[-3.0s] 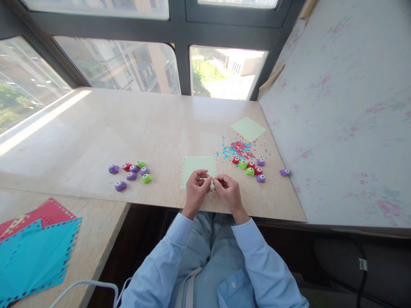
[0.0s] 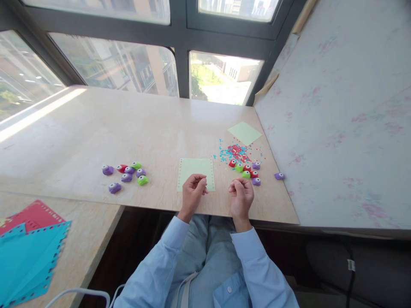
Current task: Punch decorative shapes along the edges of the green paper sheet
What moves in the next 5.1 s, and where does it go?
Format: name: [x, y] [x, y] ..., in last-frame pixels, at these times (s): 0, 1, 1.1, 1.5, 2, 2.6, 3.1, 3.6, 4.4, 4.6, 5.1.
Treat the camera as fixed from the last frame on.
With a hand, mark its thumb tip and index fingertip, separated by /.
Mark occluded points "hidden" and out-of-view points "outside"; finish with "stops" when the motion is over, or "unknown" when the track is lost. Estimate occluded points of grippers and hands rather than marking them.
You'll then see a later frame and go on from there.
light green paper sheet with punched edges: [196, 173] [196, 173] [196, 173] [196, 173] [196, 173] [196, 173] [195, 179] [202, 178] [210, 186] [210, 190] [209, 196]
purple craft punch: [256, 181] [256, 181] [256, 181] [256, 181] [243, 183] [240, 191] [246, 192] [255, 190] [254, 192] [252, 189] [259, 191]
lime green craft punch: [246, 175] [246, 175] [245, 174] [237, 177] stops
left hand: [206, 178]/[206, 179] [194, 181]/[196, 177] [194, 181]/[196, 177] [193, 181]/[195, 178] [193, 180]/[195, 178] [191, 179]/[193, 176] [176, 179]/[180, 171] [193, 185]/[195, 181] [214, 204]/[211, 180] [215, 219]/[212, 186] [205, 212]/[209, 192]
right hand: [236, 181]/[238, 182] [238, 185]/[252, 172] [238, 185]/[248, 172] [246, 185]/[260, 175] [239, 186]/[247, 179] [235, 192]/[241, 192] [247, 189]/[246, 184] [266, 188]/[254, 185] [261, 190]/[253, 185] [257, 189]/[252, 183] [265, 191]/[257, 187]

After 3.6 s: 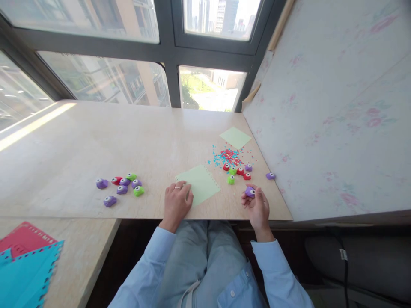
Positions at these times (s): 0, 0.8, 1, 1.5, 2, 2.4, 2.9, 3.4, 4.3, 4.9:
light green paper sheet with punched edges: [198, 184] [206, 191] [206, 195] [205, 201] [205, 198] [185, 188] [165, 180] [187, 183] stops
purple craft punch: [250, 192] [249, 193] [247, 191] [253, 192] [247, 190] [246, 191] [216, 196] [202, 167] [233, 204] [226, 203]
left hand: [190, 191]/[191, 187] [212, 208]/[207, 185] [213, 224]/[208, 191] [204, 217]/[206, 197] [207, 215]/[206, 192] [179, 197]/[181, 186] [170, 190]/[170, 185] [175, 194]/[176, 181] [177, 195]/[180, 183] [177, 196]/[180, 185]
right hand: [258, 188]/[248, 186] [254, 190]/[247, 186] [251, 190]/[246, 185] [258, 191]/[251, 188] [253, 190]/[245, 187] [249, 191]/[243, 186] [215, 200]/[213, 192] [198, 171]/[198, 165] [230, 212]/[228, 200] [223, 210]/[220, 197]

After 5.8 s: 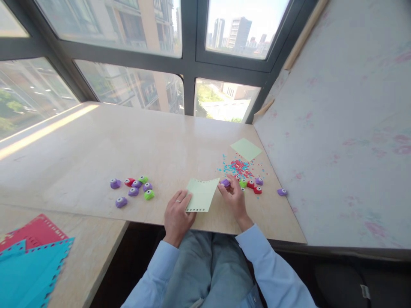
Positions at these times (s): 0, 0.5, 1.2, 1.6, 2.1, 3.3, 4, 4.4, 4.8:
light green paper sheet with punched edges: [201, 194] [204, 196] [203, 197] [203, 198] [204, 201] [205, 205] [207, 212] [205, 216] [203, 216]
purple craft punch: [226, 182] [234, 195] [224, 196] [224, 195] [224, 195] [223, 196] [224, 196] [224, 195] [222, 198]
left hand: [190, 206]/[193, 194] [196, 207]/[194, 195] [200, 215]/[194, 197] [201, 218]/[196, 200] [203, 230]/[200, 207] [203, 230]/[201, 211] [199, 240]/[202, 223] [209, 197]/[211, 189] [211, 195]/[212, 186]
right hand: [221, 184]/[223, 175] [226, 192]/[227, 194] [226, 200]/[221, 192] [227, 199]/[222, 191] [227, 199]/[222, 191] [226, 200]/[221, 192] [226, 198]/[221, 190] [226, 199]/[224, 190] [225, 200]/[222, 194]

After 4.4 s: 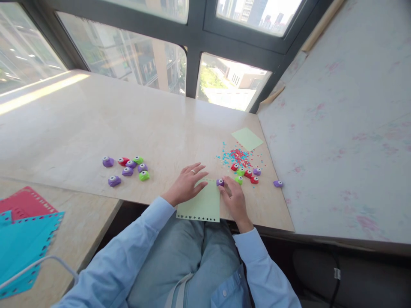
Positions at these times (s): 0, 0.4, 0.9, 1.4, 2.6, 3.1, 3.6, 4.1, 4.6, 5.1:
left hand: [205, 183]/[208, 175] [207, 181]/[209, 173] [207, 183]/[210, 173] [207, 183]/[210, 173] [208, 185]/[210, 173] [208, 177]/[209, 170] [200, 162]/[204, 168] [195, 160]/[197, 168] [195, 161]/[192, 172] [196, 162]/[193, 172]
right hand: [221, 186]/[221, 177] [221, 187]/[219, 181] [220, 189]/[218, 183] [221, 187]/[219, 181] [222, 188]/[219, 182] [229, 185]/[229, 181] [221, 179]/[225, 177] [220, 181]/[224, 180] [218, 183]/[223, 183] [223, 185]/[225, 184]

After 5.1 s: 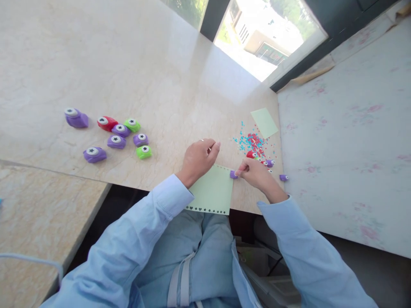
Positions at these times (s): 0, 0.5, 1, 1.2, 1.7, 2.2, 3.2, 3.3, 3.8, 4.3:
purple craft punch: [234, 174] [233, 174] [234, 175] [234, 174] [243, 182] [259, 182] [259, 178] [259, 178] [255, 180] [254, 178]
right hand: [236, 173]/[240, 174] [235, 172]/[239, 172] [235, 172]/[236, 165] [232, 176]/[230, 170] [244, 183]/[239, 176] [261, 184]/[255, 178] [268, 178]/[259, 173] [267, 178]/[257, 173] [262, 179]/[253, 173] [258, 182]/[253, 174]

